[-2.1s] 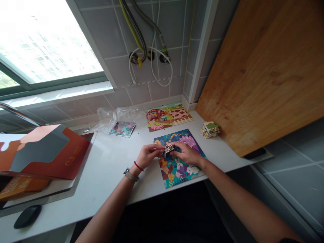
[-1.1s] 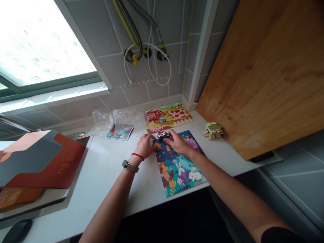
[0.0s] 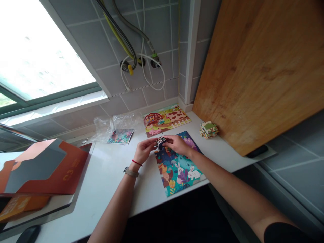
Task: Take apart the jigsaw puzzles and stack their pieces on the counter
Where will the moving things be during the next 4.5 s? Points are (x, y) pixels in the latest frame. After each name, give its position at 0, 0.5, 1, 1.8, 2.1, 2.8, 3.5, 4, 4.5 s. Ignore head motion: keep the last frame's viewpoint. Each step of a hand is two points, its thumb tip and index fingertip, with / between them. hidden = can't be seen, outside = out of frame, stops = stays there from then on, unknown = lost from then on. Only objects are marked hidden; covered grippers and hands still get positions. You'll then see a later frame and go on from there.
stack of blue jigsaw pieces: (161, 142) (163, 139) (162, 143) (163, 143) (162, 143) (162, 143) (165, 137) (164, 142) (163, 143)
dark blue jigsaw piece: (157, 153) (158, 154) (157, 155) (158, 154) (158, 156) (155, 143) hidden hidden hidden
left hand: (157, 143)/(158, 139) (162, 159)/(159, 148) (160, 158)/(157, 150) (158, 156)/(153, 153) (159, 158)/(155, 158) (156, 145)/(156, 142) (163, 167)/(159, 157) (163, 163)/(159, 158) (162, 164)/(159, 163)
right hand: (162, 146)/(160, 139) (163, 142)/(162, 136) (164, 143)/(162, 139) (166, 143)/(163, 139) (166, 143)/(163, 140) (162, 145)/(160, 137) (166, 137)/(166, 133) (166, 142)/(164, 138) (165, 142)/(162, 139)

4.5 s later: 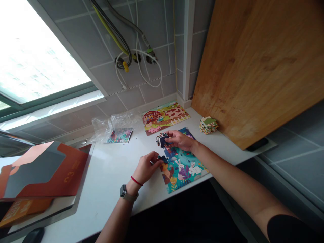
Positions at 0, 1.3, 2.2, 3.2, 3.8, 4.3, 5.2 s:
stack of blue jigsaw pieces: (163, 140) (169, 136) (164, 176) (162, 143) (163, 140) (173, 162) (180, 186)
blue and orange jigsaw piece: (161, 160) (163, 159) (159, 150) (158, 144) hidden hidden hidden
left hand: (162, 161)/(159, 161) (161, 158)/(163, 158) (162, 152)/(158, 152) (159, 148)/(163, 143) (163, 168)/(159, 161) (162, 167)/(158, 162) (164, 164)/(159, 165)
right hand: (164, 140)/(162, 136) (168, 138)/(169, 132) (170, 182)/(160, 174) (164, 145)/(159, 138) (164, 142)/(164, 135) (181, 159)/(170, 156) (188, 183)/(178, 185)

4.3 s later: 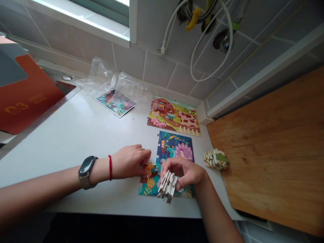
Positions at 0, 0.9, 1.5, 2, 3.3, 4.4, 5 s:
stack of blue jigsaw pieces: (168, 186) (159, 224) (156, 223) (160, 192) (158, 152) (164, 212) (164, 148)
orange animal jigsaw piece: (149, 169) (150, 172) (150, 169) (153, 149) (154, 150) hidden hidden
teal jigsaw piece with yellow plant: (146, 188) (146, 188) (146, 188) (146, 188) (146, 188) (151, 191) (153, 146)
left hand: (145, 173)/(144, 165) (151, 175)/(145, 172) (149, 164)/(148, 164) (154, 146)/(150, 147) (150, 154)/(156, 148) (146, 197)/(149, 185) (152, 148)/(155, 147)
right hand: (181, 193)/(166, 174) (173, 230)/(156, 217) (175, 240)/(153, 217) (169, 201)/(157, 181) (160, 157)/(157, 143) (181, 225)/(158, 210) (165, 154)/(165, 143)

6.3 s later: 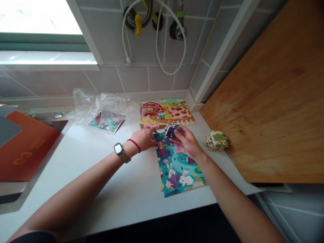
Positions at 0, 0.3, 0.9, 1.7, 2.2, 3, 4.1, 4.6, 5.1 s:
stack of blue jigsaw pieces: (172, 132) (171, 132) (169, 134) (167, 137) (167, 137) (171, 135) (166, 169) (167, 160) (166, 139)
dark blue patterned jigsaw piece: (161, 150) (161, 150) (161, 150) (161, 150) (161, 150) (162, 146) (163, 148) (160, 136) (159, 136)
left hand: (159, 145)/(156, 134) (158, 144)/(155, 133) (161, 137)/(156, 132) (162, 137)/(164, 135) (158, 141)/(164, 133) (163, 146)/(160, 142) (163, 147)/(160, 149) (162, 133)/(158, 135) (160, 141)/(163, 137)
right hand: (175, 130)/(176, 128) (174, 130)/(174, 130) (175, 132)/(173, 131) (167, 141)/(166, 131) (168, 141)/(166, 130) (174, 133)/(172, 130) (174, 175)/(162, 164) (175, 165)/(162, 154) (167, 144)/(165, 133)

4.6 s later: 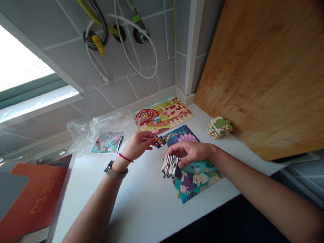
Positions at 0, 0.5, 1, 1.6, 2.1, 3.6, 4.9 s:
stack of blue jigsaw pieces: (171, 166) (167, 142) (167, 142) (167, 143) (171, 137) (196, 199) (167, 140)
teal and purple jigsaw piece: (171, 164) (171, 164) (171, 164) (171, 164) (169, 161) (172, 161) (154, 144)
left hand: (159, 139)/(158, 141) (161, 146)/(164, 142) (162, 145)/(163, 138) (165, 154)/(164, 136) (171, 170)/(166, 156) (173, 165)/(171, 163) (158, 145)/(166, 139)
right hand: (180, 169)/(166, 161) (168, 148)/(164, 137) (170, 146)/(163, 132) (170, 148)/(164, 136) (173, 137)/(170, 130) (213, 203)/(184, 197) (169, 144)/(166, 133)

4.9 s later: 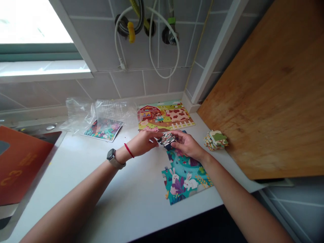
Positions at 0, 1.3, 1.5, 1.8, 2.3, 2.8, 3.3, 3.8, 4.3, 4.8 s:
stack of blue jigsaw pieces: (168, 140) (169, 138) (171, 139) (176, 140) (181, 135) (177, 139) (184, 162) (191, 179) (189, 212) (178, 153)
teal jigsaw piece: hidden hidden hidden hidden (171, 163) (172, 164) (169, 168) (168, 170) (166, 165) (168, 150)
left hand: (157, 143)/(166, 140) (169, 143)/(167, 132) (171, 145)/(168, 136) (168, 148)/(173, 135) (170, 167)/(163, 159) (171, 188)/(168, 168) (172, 186)/(169, 167) (169, 182)/(170, 171) (172, 174)/(171, 166) (171, 149)/(171, 150)
right hand: (170, 144)/(167, 133) (176, 139)/(171, 125) (172, 143)/(172, 125) (167, 144)/(172, 126) (173, 139)/(175, 130) (173, 140)/(174, 132) (179, 175)/(173, 155) (185, 194)/(182, 170) (179, 240)/(176, 203) (170, 159)/(173, 146)

